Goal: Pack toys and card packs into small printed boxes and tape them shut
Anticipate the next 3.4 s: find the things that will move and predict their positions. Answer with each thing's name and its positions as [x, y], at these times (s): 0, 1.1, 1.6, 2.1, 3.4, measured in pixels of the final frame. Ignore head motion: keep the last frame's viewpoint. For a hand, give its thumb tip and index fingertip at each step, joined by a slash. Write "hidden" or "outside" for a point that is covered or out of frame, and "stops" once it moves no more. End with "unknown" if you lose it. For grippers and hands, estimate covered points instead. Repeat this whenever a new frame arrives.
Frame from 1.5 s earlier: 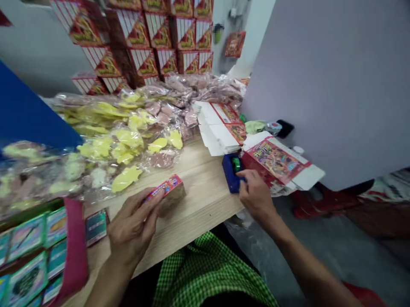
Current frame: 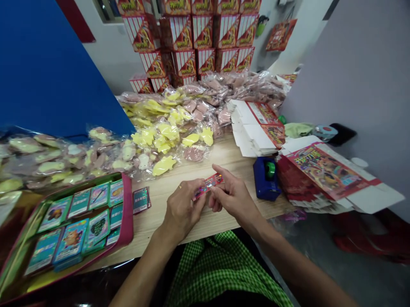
small red printed box: [209, 185] [193, 175] [74, 173] [78, 173] [78, 173]
small red printed box: hidden hidden hidden [206, 190] [209, 237]
left hand: [205, 193]/[207, 184] [179, 164]/[176, 159] [84, 175]/[51, 178] [227, 233]/[213, 179] [191, 219]/[183, 202]

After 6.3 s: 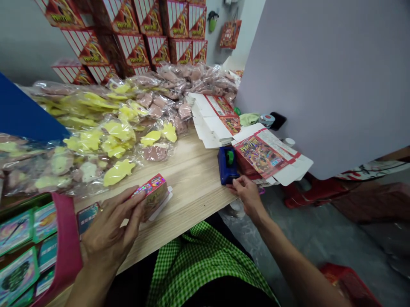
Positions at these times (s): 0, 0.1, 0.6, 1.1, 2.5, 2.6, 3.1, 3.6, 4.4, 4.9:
small red printed box: [152, 196] [148, 196] [138, 196] [138, 198] [163, 194] [162, 195] [150, 200] [146, 204] [146, 197] [155, 209]
left hand: [137, 204]/[141, 191] [137, 205]/[140, 193] [137, 206]/[138, 200] [137, 206]/[140, 194] [167, 214]/[159, 191] [168, 216]/[158, 190] [163, 218]/[149, 190] [162, 199]/[148, 178] [171, 201]/[131, 173] [154, 199]/[139, 188]
right hand: [229, 175]/[236, 182] [230, 179]/[236, 187] [147, 202]/[145, 176] [143, 199]/[155, 166] [170, 155]/[168, 151] [168, 158]/[163, 151] [163, 151]/[159, 148] unknown

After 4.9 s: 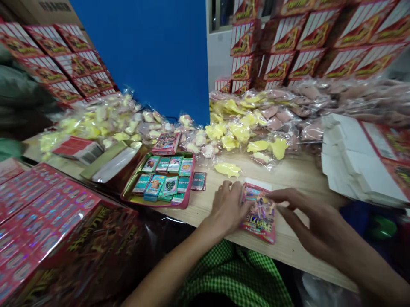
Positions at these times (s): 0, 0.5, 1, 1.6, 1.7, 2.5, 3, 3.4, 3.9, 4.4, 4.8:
small red printed box: [258, 211] [251, 202] [251, 202] [251, 202] [259, 210] [258, 187] [255, 185] [249, 188] [247, 187] [298, 195] [315, 204]
teal card pack: [199, 181] [199, 181] [199, 181] [261, 159] [278, 160] hidden hidden hidden hidden hidden hidden
left hand: [251, 200]/[239, 182] [169, 196]/[175, 182] [161, 188]/[167, 189] [239, 177]/[231, 171] [251, 185]/[245, 176] [239, 182]/[232, 171] [235, 184]/[238, 180] [249, 200]/[245, 186] [244, 196]/[251, 190] [260, 196]/[270, 193] [271, 200]/[283, 199]

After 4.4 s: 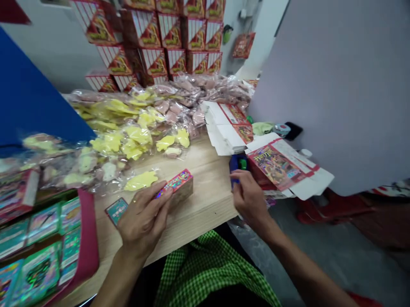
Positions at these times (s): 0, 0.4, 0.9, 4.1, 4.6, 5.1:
small red printed box: [177, 188] [189, 187] [187, 187] outside stops
small red printed box: hidden hidden hidden [162, 229] [188, 215] [186, 260]
left hand: [169, 197]/[173, 191] [180, 194]/[184, 189] [179, 195]/[184, 189] [160, 255]/[177, 204] [169, 219]/[169, 205] [157, 234]/[164, 239]
right hand: [233, 184]/[226, 178] [244, 182]/[243, 181] [243, 184]/[246, 190] unknown

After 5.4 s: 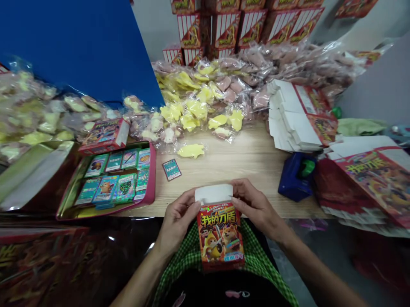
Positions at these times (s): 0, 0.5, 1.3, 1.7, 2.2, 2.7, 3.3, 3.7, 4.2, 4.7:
small red printed box: [220, 232] [217, 236] [221, 241] [222, 240] [220, 239] [218, 239] [209, 174] [215, 163] [225, 163] [225, 165]
blue tape dispenser: [297, 177] [297, 177] [297, 177] [297, 177] [297, 177] [297, 177] [306, 174] [286, 169] stops
left hand: [201, 202]/[202, 189] [207, 210]/[206, 195] [211, 221]/[213, 210] [204, 214]/[210, 208] [208, 214]/[215, 204] [208, 221]/[218, 210] [193, 176]/[197, 165] [198, 164]/[207, 153] [214, 165]/[222, 159] [217, 170]/[226, 164]
right hand: [232, 197]/[228, 192] [226, 205]/[227, 209] [233, 211]/[229, 215] [234, 218]/[233, 220] [230, 211]/[232, 215] [233, 216]/[233, 222] [288, 189]/[315, 169] [286, 185]/[298, 162] [299, 185]/[296, 183] unknown

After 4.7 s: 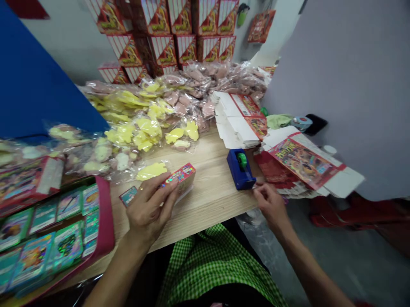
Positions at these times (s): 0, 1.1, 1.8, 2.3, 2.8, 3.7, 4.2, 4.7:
small red printed box: [179, 183] [174, 186] [171, 178] [165, 174] [168, 175] [172, 195] [189, 199] [182, 204]
left hand: [173, 191]/[178, 183] [174, 192]/[172, 172] [171, 192]/[176, 167] [161, 184]/[167, 167] [164, 180]/[168, 166] [146, 184]/[146, 187] [185, 213]/[188, 196] [186, 223]/[180, 190]

